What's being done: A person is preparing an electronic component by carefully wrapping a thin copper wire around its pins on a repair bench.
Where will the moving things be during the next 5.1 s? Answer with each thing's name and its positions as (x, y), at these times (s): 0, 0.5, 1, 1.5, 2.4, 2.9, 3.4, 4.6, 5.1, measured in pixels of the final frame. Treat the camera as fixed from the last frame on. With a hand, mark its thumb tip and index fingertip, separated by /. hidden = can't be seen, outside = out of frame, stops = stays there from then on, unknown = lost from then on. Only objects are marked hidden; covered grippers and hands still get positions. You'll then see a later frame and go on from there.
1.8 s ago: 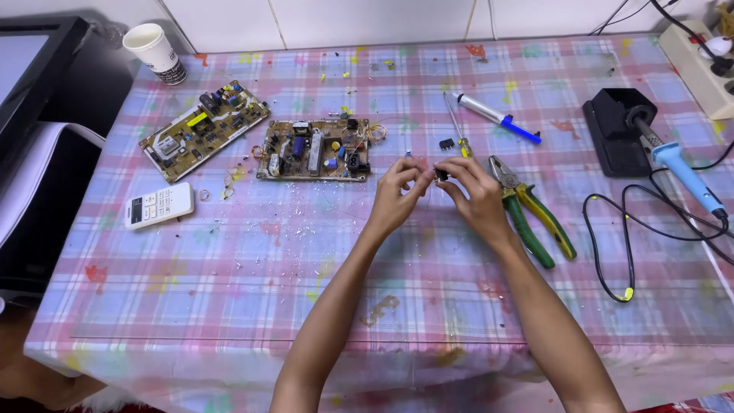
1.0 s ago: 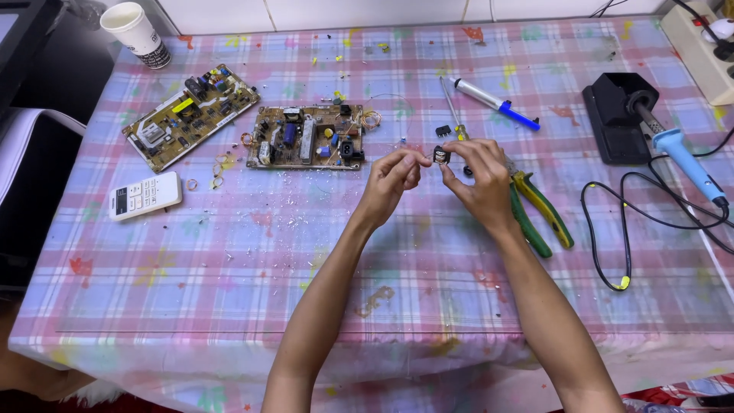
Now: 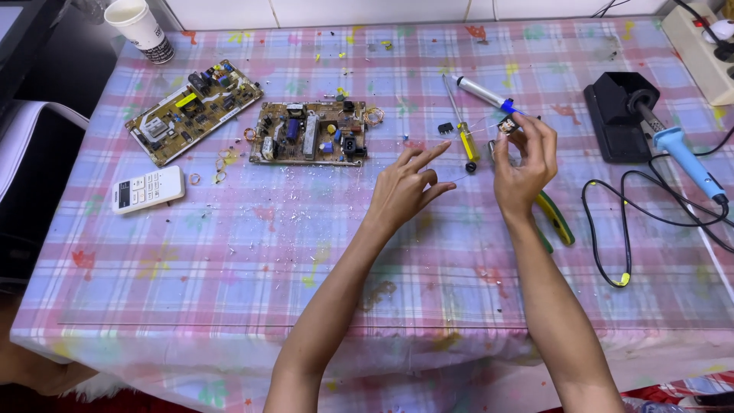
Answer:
small black coil component: (507, 125) (541, 119) (548, 117) (452, 145) (499, 123) (451, 144) (538, 116) (481, 127) (516, 118)
thin copper wire: (486, 151) (513, 137) (517, 133) (446, 167) (445, 192) (445, 205) (439, 164) (432, 150) (420, 127)
left hand: (454, 184)/(430, 185) (490, 218)/(469, 212) (506, 231)/(472, 223) (448, 165)/(449, 164) (420, 175)/(421, 151) (443, 170)/(441, 173) (420, 187)/(414, 189) (414, 153)/(417, 155) (336, 136)/(343, 136)
right hand: (506, 131)/(518, 115) (536, 127)/(552, 109) (542, 122)/(565, 108) (452, 148)/(456, 135) (495, 128)/(511, 112) (448, 149)/(453, 135) (530, 119)/(548, 106) (479, 134)/(490, 118) (509, 126)/(527, 110)

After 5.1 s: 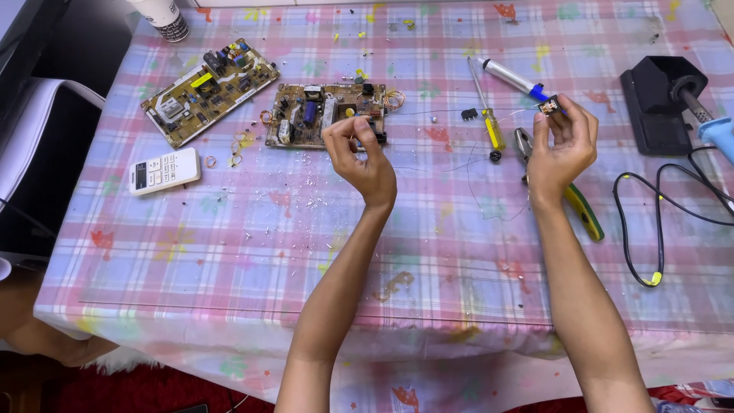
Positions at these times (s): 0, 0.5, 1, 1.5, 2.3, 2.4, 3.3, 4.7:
small black coil component: (549, 106) (565, 103) (492, 121) (557, 107) (456, 139) (451, 137) (457, 144) (468, 149)
thin copper wire: (447, 112) (518, 123) (506, 98) hidden hidden hidden hidden hidden
left hand: (359, 120)/(366, 121) (365, 110)/(343, 89) (469, 160)/(471, 165) (458, 150)/(439, 119) (460, 147)/(456, 123) (456, 143)/(452, 126) (464, 149)/(457, 129) (466, 152)/(457, 155)
right hand: (541, 114)/(563, 96) (562, 108)/(577, 93) (492, 126)/(499, 112) (550, 115)/(572, 99) (474, 147)/(480, 117) (462, 157)/(468, 136) (469, 147)/(471, 132) (462, 153)/(464, 142)

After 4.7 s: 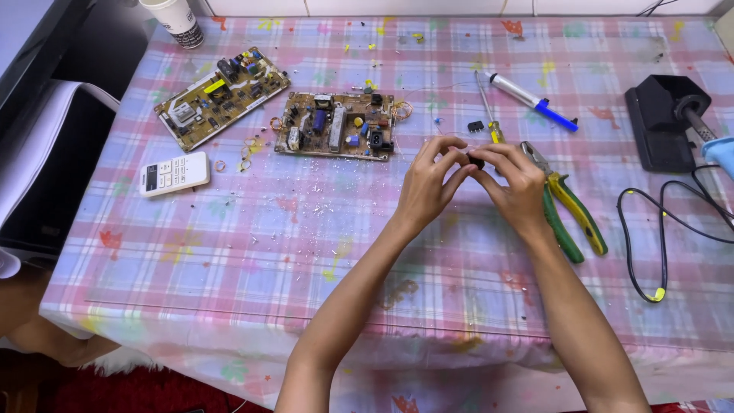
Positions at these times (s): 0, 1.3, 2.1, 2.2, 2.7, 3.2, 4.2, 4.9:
small black coil component: (476, 161) (480, 155) (438, 171) (446, 172) (471, 168) (483, 162) (546, 132) (507, 148)
thin copper wire: hidden hidden hidden hidden hidden (464, 197) (487, 144) (488, 152)
left hand: (474, 163)/(465, 166) (441, 139)/(450, 150) (422, 129)/(434, 109) (438, 138)/(450, 118) (447, 143)/(461, 158) (470, 164)/(467, 180) (430, 150)/(439, 161) (483, 163)/(475, 136)
right hand: (469, 164)/(472, 153) (479, 164)/(488, 139) (507, 152)/(500, 130) (486, 159)/(482, 131) (458, 174)/(464, 154) (474, 165)/(478, 150) (528, 132)/(545, 119) (495, 146)/(506, 132)

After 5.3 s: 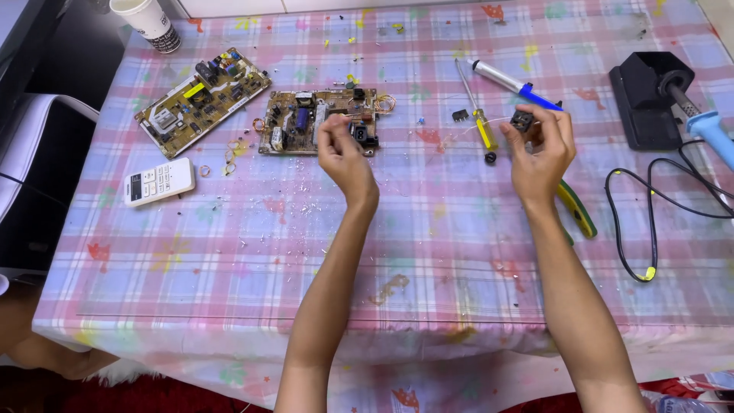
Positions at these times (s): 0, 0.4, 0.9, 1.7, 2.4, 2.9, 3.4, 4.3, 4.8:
small black coil component: (522, 120) (553, 109) (515, 126) (547, 113) (514, 121) (538, 114) (553, 112) (581, 108) (575, 115)
thin copper wire: (447, 131) (443, 126) (466, 149) (406, 58) (449, 168) (456, 168) (439, 147) (443, 125) (460, 228)
left hand: (336, 120)/(351, 125) (290, 128)/(303, 128) (471, 161)/(461, 130) (324, 111)/(313, 101) (437, 142)/(431, 136) (438, 147)/(416, 143) (424, 135)/(394, 135) (419, 128)/(386, 138) (451, 151)/(440, 136)
right hand: (504, 119)/(521, 106) (546, 105)/(548, 98) (497, 126)/(513, 111) (533, 110)/(544, 98) (516, 122)/(510, 111) (530, 114)/(531, 104) (540, 104)/(549, 97) (565, 103)/(578, 99) (558, 109)/(578, 96)

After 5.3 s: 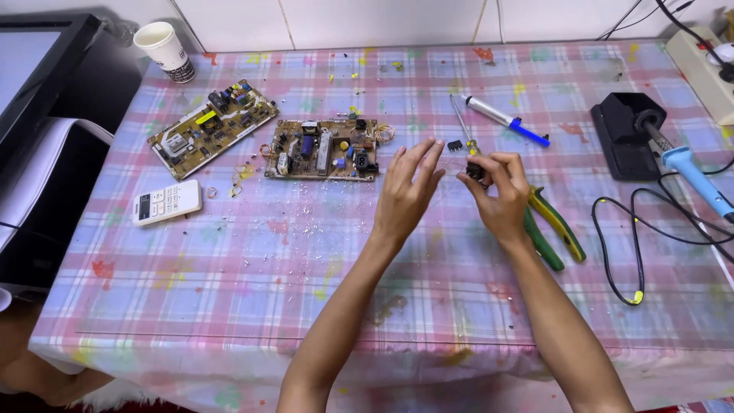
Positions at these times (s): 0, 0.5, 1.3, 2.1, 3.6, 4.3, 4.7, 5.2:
small black coil component: (475, 171) (565, 145) (534, 141) (462, 169) (445, 177) (440, 173) stops
thin copper wire: (442, 192) (427, 135) (464, 184) (460, 240) (446, 248) (457, 255) (460, 258) (446, 226)
left hand: (443, 167)/(442, 142) (328, 144)/(333, 142) (410, 157)/(418, 143) (445, 175)/(438, 148) (449, 184)/(447, 166) (445, 179)/(441, 162) (445, 180)/(440, 164) (433, 171)/(436, 171)
right hand: (461, 172)/(472, 156) (552, 137)/(563, 132) (527, 148)/(543, 129) (470, 172)/(466, 157) (455, 181)/(459, 167) (455, 176)/(453, 173) (452, 178)/(449, 176) (441, 188)/(442, 182)

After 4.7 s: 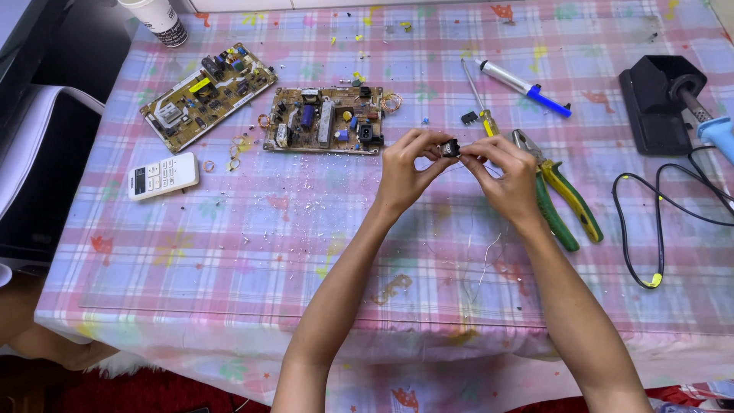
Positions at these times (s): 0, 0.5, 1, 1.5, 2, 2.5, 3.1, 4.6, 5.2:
small black coil component: (450, 148) (447, 148) (444, 138) (427, 126) (405, 124) (408, 126) (439, 140) (430, 139) (403, 128)
thin copper wire: (469, 239) (454, 205) (458, 180) (450, 148) (436, 145) (444, 134) (447, 151) (448, 121) (454, 94)
left hand: (454, 155)/(450, 137) (442, 145)/(445, 145) (435, 137)/(446, 142) (424, 130)/(426, 130) (402, 125)/(401, 117) (422, 130)/(402, 125) (439, 142)/(442, 140) (437, 141)/(430, 131) (412, 129)/(401, 121)
right hand: (463, 153)/(459, 151) (451, 164)/(452, 157) (464, 154)/(463, 163) (474, 157)/(468, 164) (460, 159)/(458, 130) (465, 146)/(466, 124) (469, 154)/(454, 150) (439, 171)/(433, 156) (565, 133)/(554, 93)

